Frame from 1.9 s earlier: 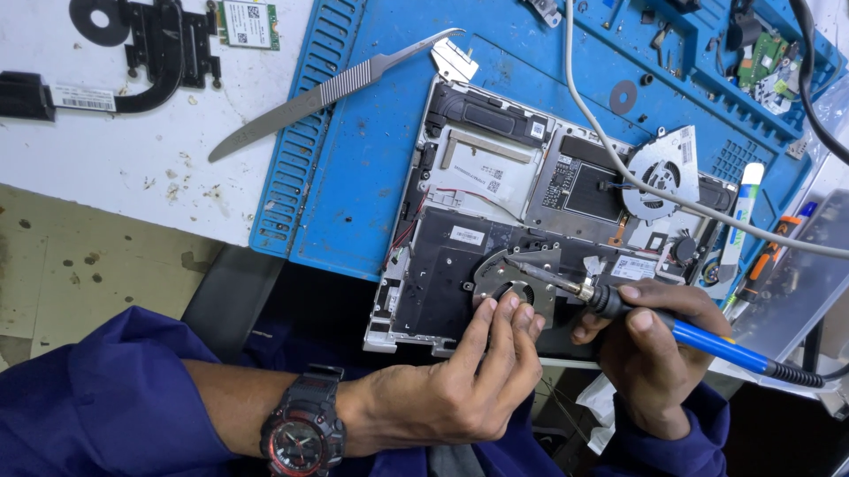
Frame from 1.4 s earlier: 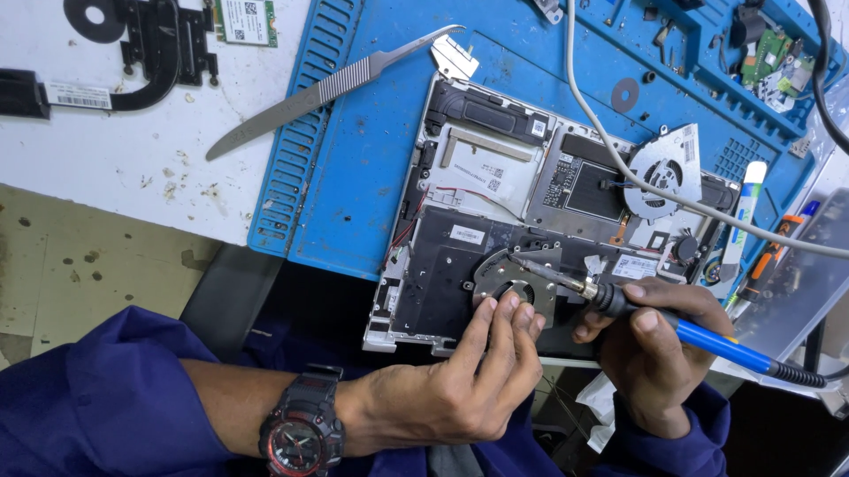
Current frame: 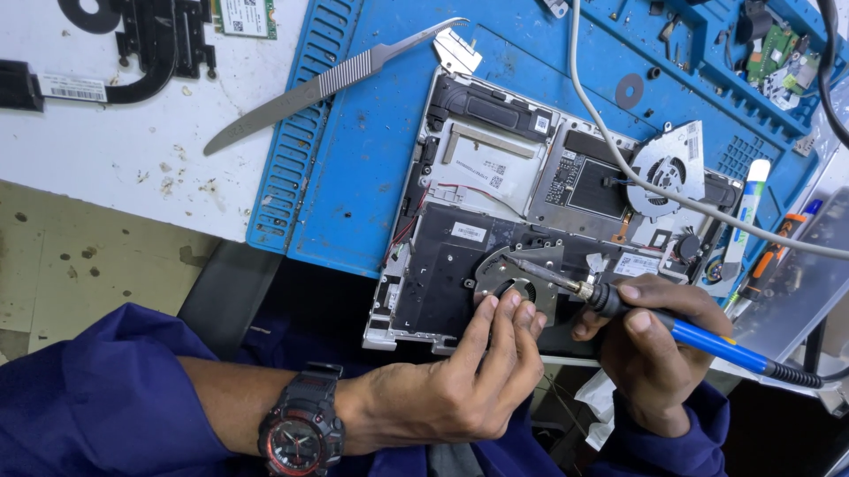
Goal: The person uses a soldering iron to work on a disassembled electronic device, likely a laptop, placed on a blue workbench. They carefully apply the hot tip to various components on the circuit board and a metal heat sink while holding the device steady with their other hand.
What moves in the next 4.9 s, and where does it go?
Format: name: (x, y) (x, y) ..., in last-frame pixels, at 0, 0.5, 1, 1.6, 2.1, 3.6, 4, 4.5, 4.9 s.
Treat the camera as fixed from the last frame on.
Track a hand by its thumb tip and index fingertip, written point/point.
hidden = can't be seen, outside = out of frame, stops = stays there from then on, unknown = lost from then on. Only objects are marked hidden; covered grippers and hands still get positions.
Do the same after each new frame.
blue and black soldering iron: (663, 323) (658, 324) (660, 323) (654, 325) stops
left hand: (530, 322)/(537, 311) (522, 342)/(531, 312) (524, 327)/(537, 311) (519, 345)/(531, 314) (525, 327)/(535, 309) (524, 329)/(533, 311) (522, 325)/(536, 311) (516, 347)/(532, 315) (521, 342)/(524, 318)
right hand: (632, 317)/(622, 294) (623, 315)/(616, 294) (628, 315)/(620, 294) (620, 316)/(613, 295) stops

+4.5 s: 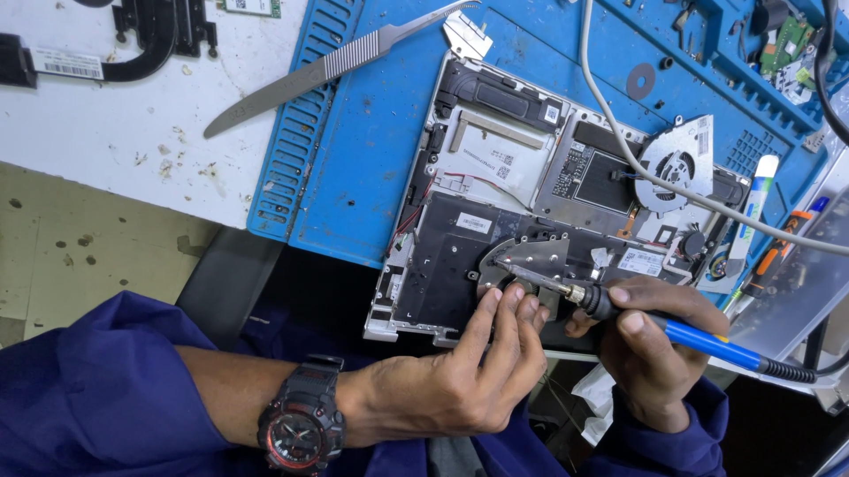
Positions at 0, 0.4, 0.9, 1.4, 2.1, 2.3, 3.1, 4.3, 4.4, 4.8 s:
blue and black soldering iron: (655, 325) (660, 326) (659, 321) (656, 323) (659, 318) (655, 325) (660, 319) (671, 318) (666, 318) (739, 345)
left hand: (522, 341)/(538, 309) (526, 336)/(530, 312) (522, 335)/(538, 307) (523, 335)/(531, 309) (525, 333)/(531, 308) (520, 339)/(526, 312) (527, 333)/(527, 311) (526, 336)/(528, 311) (528, 319)/(542, 305) (521, 340)/(541, 314)
right hand: (622, 313)/(612, 293) (629, 314)/(616, 293) (627, 313)/(616, 289) (625, 317)/(615, 294) (626, 311)/(619, 287) (623, 318)/(612, 294) (625, 309)/(618, 285) (641, 310)/(628, 289) (631, 309)/(622, 287) (711, 343)/(714, 311)

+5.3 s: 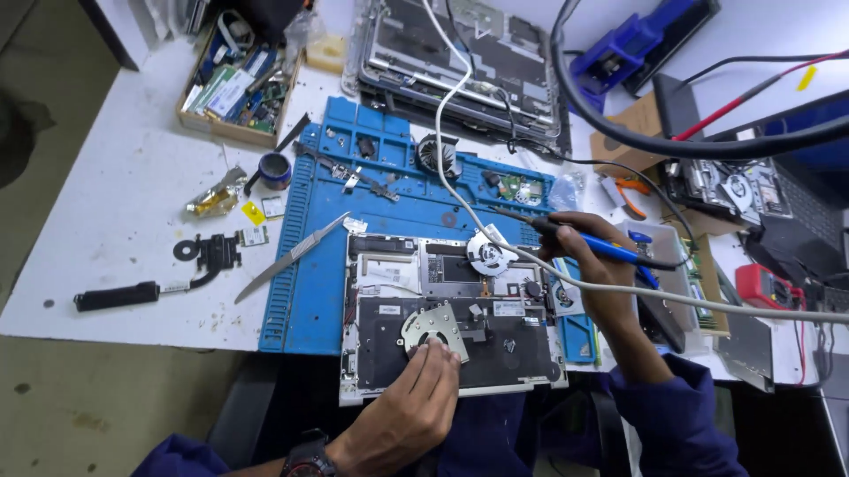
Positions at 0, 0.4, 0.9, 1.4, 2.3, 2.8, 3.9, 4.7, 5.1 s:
blue and black soldering iron: (584, 240) (572, 238) (563, 247) (581, 254) (502, 312) (508, 316) stops
laptop fan with gray metal cover: (432, 335) (430, 338) (429, 339) (429, 337) (415, 324) (408, 325) stops
left hand: (447, 383)/(458, 357) (445, 385)/(453, 359) (442, 384)/(451, 358) (440, 383)/(451, 357) (433, 372)/(435, 344) (425, 367)/(427, 341) (416, 365)/(422, 340) (422, 357)/(421, 340) (422, 357)/(422, 341)
right hand: (558, 229)/(550, 217) (550, 228)/(543, 216) (540, 240)/(534, 226) (558, 243)/(553, 230) (486, 325)/(484, 307) (491, 329)/(493, 312) (484, 332)/(488, 315) (491, 326)/(491, 309) (493, 328)/(493, 313)

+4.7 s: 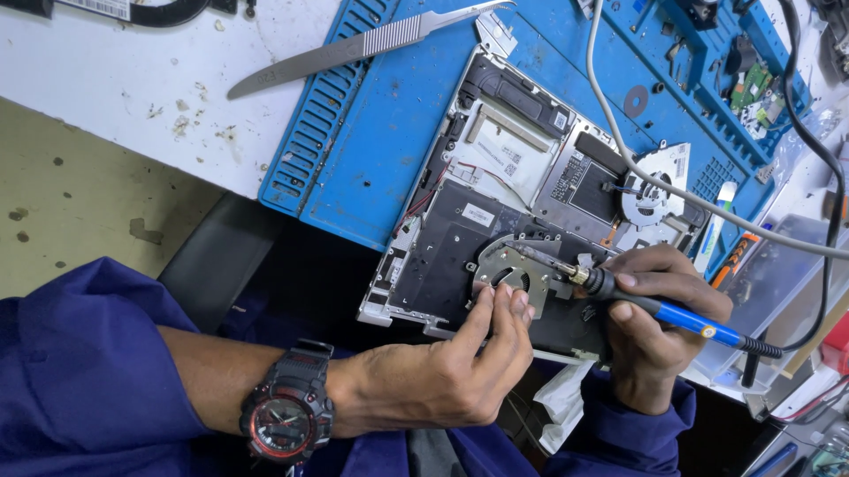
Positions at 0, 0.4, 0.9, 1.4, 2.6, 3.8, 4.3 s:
blue and black soldering iron: (647, 305) (645, 309) (709, 318) (717, 393) (674, 378) (675, 358) (678, 362)
laptop fan with gray metal cover: (513, 276) (512, 276) (512, 278) hidden (537, 308) stops
left hand: (517, 331)/(523, 302) (517, 329)/(524, 302) (565, 402)/(575, 358) (645, 371)/(690, 332) (682, 369)/(684, 340) (609, 335)/(646, 299) (613, 351)/(672, 311)
right hand: (613, 305)/(626, 282) (613, 310)/(624, 288) (684, 325)/(677, 286) (677, 395)/(694, 360) (710, 409)/(707, 390) (721, 393)/(705, 366) (716, 392)/(701, 365)

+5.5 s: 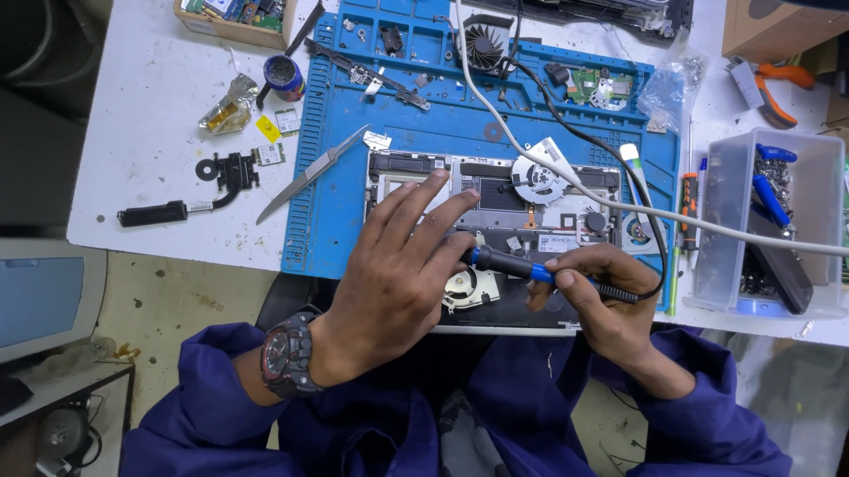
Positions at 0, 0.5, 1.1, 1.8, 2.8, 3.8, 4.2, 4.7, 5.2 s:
blue and black soldering iron: (527, 269) (527, 265) (532, 266) (567, 264) (632, 222) (602, 234) (591, 221) (580, 219) (575, 220)
laptop fan with gray metal cover: (464, 284) (464, 284) (464, 284) (464, 284) (462, 271) (438, 278) stops
left hand: (451, 247)/(469, 238) (480, 245)/(473, 250) (472, 240)/(493, 211) (501, 384)/(513, 357) (481, 309)/(454, 230) (439, 257)/(457, 228) (445, 311)/(455, 254) (433, 319)/(448, 264) (424, 316)/(445, 261)
right hand: (557, 275)/(548, 269) (557, 264)/(546, 263) (561, 266)/(552, 264) (534, 277)/(550, 252) (600, 218)/(616, 205) (566, 249)/(576, 231) (565, 226)/(561, 220) (554, 227)/(554, 218) (550, 227)/(551, 221)

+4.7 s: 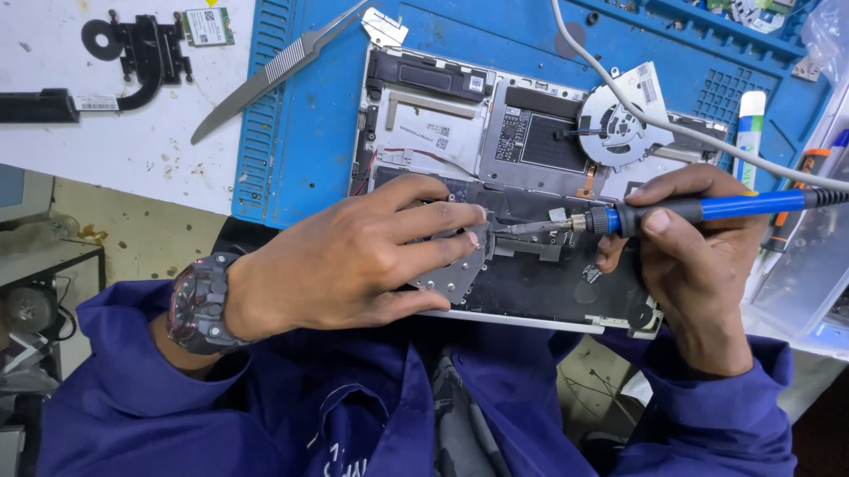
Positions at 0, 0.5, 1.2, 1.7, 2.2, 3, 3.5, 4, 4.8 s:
blue and black soldering iron: (683, 211) (671, 209) stops
left hand: (439, 309)/(471, 242) (427, 301)/(469, 237) stops
right hand: (641, 217)/(637, 197) (631, 213)/(628, 197) (629, 214)/(626, 198) (628, 218)/(622, 198) (632, 214)/(629, 198) (627, 208)/(623, 195) (629, 210)/(625, 194) (628, 214)/(627, 198) (625, 217)/(619, 197)

